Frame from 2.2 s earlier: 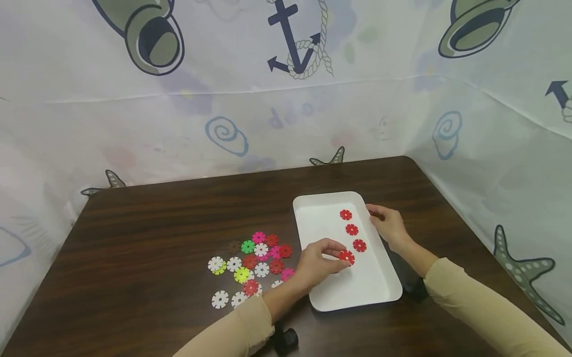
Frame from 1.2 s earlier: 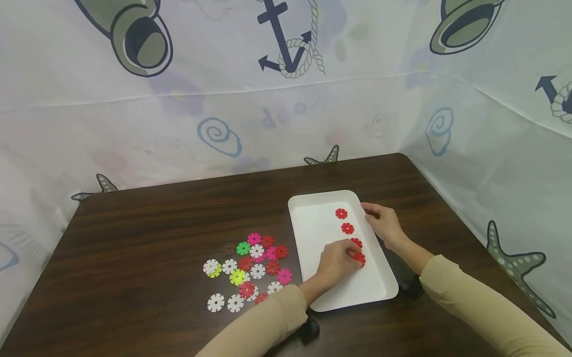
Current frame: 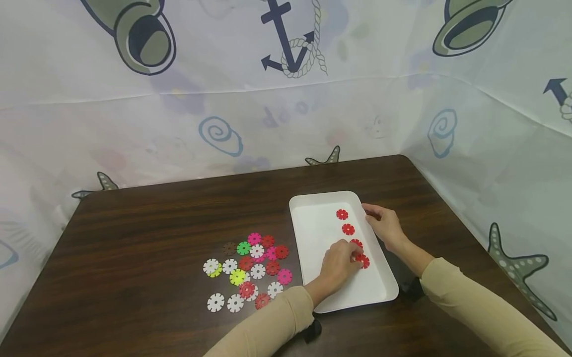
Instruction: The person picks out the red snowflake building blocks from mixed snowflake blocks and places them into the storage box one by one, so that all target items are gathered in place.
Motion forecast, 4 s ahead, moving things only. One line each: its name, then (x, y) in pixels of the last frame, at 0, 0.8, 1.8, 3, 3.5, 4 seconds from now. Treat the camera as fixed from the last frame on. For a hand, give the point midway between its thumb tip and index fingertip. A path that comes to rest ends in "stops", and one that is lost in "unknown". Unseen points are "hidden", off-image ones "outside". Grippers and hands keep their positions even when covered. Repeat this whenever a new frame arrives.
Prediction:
left hand: (354, 259) (352, 256) (334, 247) (260, 255) (246, 264) (239, 283)

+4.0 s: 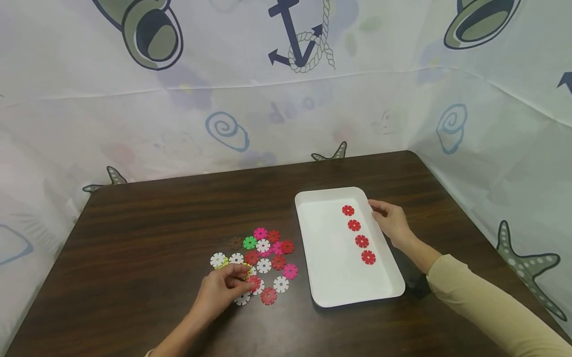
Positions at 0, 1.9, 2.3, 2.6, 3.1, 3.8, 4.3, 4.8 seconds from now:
red snowflake block: (254, 284) (253, 284) (252, 284) (252, 283) (254, 278) (297, 261) (336, 259) (360, 262)
left hand: (246, 277) (248, 285) (247, 284) (246, 283) (248, 276) (291, 261) (330, 259) (353, 261)

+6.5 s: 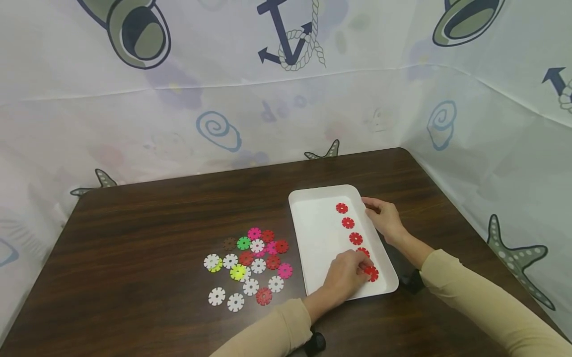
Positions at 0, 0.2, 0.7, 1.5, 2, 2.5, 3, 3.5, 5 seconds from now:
left hand: (363, 270) (363, 271) (364, 271) (362, 268) (363, 263) (349, 249) (312, 239) (264, 240) (240, 258)

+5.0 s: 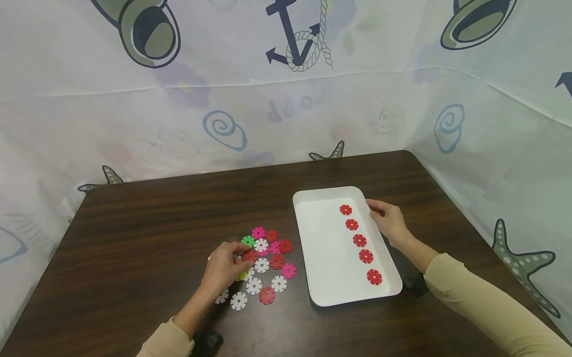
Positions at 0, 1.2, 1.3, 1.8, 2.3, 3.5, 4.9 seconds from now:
red snowflake block: (249, 256) (250, 256) (250, 256) (251, 252) (279, 232) (326, 210) (327, 211)
left hand: (244, 257) (246, 257) (246, 258) (247, 251) (274, 230) (321, 209) (322, 209)

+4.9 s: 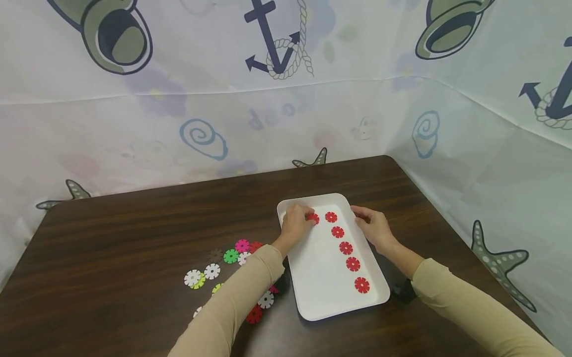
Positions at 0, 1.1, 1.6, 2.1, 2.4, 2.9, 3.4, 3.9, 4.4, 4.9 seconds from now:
left hand: (307, 217) (309, 210) (302, 209) (273, 224) (260, 235) (250, 238) (248, 243) stops

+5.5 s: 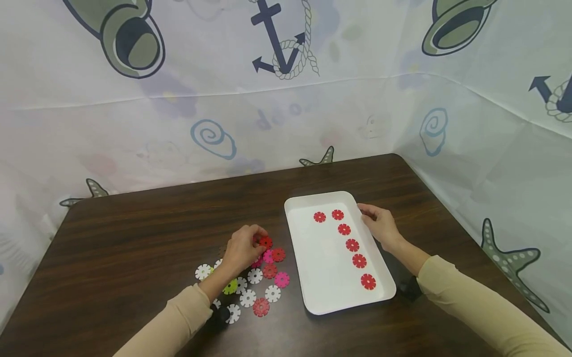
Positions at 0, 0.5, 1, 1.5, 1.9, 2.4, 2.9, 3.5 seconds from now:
red snowflake block: (265, 242) (267, 234) (292, 221) (323, 223) (326, 228) stops
left hand: (258, 241) (260, 233) (284, 221) (316, 222) (320, 226) stops

